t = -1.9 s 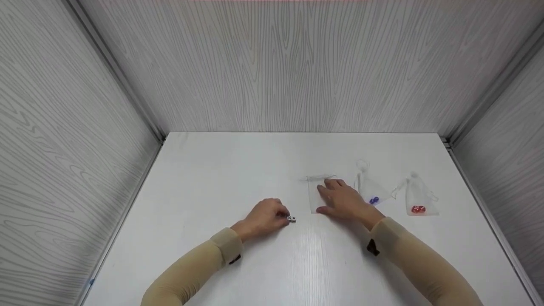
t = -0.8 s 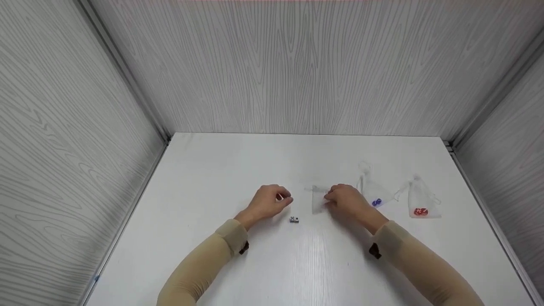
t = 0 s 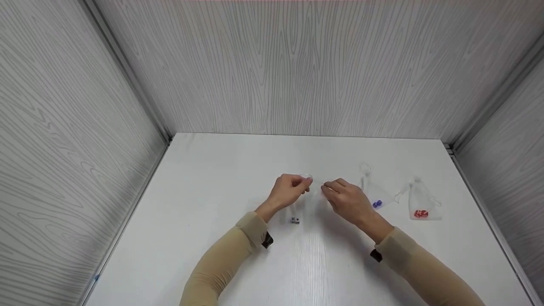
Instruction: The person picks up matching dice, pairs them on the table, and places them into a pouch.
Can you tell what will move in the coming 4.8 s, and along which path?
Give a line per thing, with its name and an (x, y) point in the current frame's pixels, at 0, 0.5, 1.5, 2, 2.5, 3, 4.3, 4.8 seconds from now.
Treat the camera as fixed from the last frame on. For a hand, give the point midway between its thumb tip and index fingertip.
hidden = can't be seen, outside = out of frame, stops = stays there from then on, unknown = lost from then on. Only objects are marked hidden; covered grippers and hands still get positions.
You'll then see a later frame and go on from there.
sheer white drawstring pouch: (314, 189) (317, 186) (323, 184) (323, 191) (323, 187) (323, 188) (324, 189) (325, 198)
left hand: (307, 180) (309, 175) (308, 171) (309, 177) (306, 176) (314, 180) (305, 189) (294, 210)
right hand: (320, 186) (318, 189) (333, 176) (333, 179) (333, 179) (324, 182) (332, 182) (332, 188)

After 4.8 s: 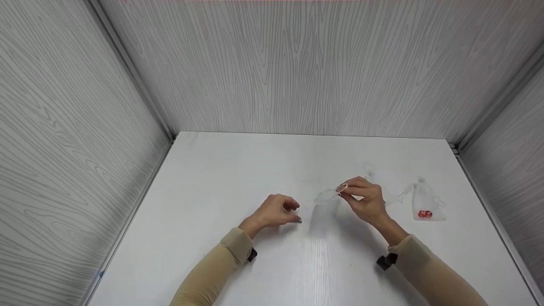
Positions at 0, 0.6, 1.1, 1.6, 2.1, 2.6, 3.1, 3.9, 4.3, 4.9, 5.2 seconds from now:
white die with black dots: (295, 219) (295, 218) (295, 218) (295, 196) (319, 187) (333, 201) (333, 200) (334, 202) (333, 202) stops
white die with black dots: (300, 220) (300, 220) (300, 220) (300, 220) (300, 220) (300, 220) (299, 213) (297, 200) (316, 182) (328, 201) (325, 203)
left hand: (296, 209) (293, 216) (293, 214) (294, 193) (317, 185) (304, 182) (298, 210) (295, 197) (311, 179) (315, 184) (313, 187)

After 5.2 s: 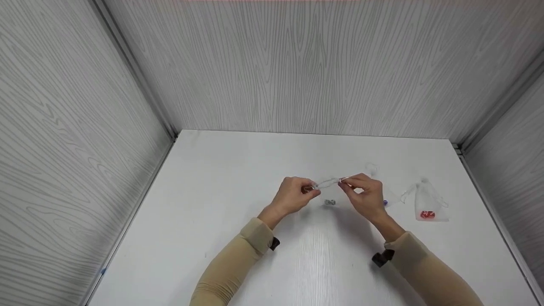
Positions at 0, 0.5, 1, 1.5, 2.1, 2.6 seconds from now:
sheer white drawstring pouch: (328, 193) (322, 196) (329, 197) (341, 195) (335, 201) hidden
white die with black dots: (332, 202) (315, 204) (323, 205) (337, 203) (335, 215) (334, 214)
white die with black dots: (327, 202) (311, 203) (319, 204) (332, 202) (330, 215) (330, 214)
left hand: (316, 186) (315, 182) (316, 180) (305, 181) (304, 187) unknown
right hand: (336, 178) (339, 173) (338, 180) (359, 179) (354, 182) unknown

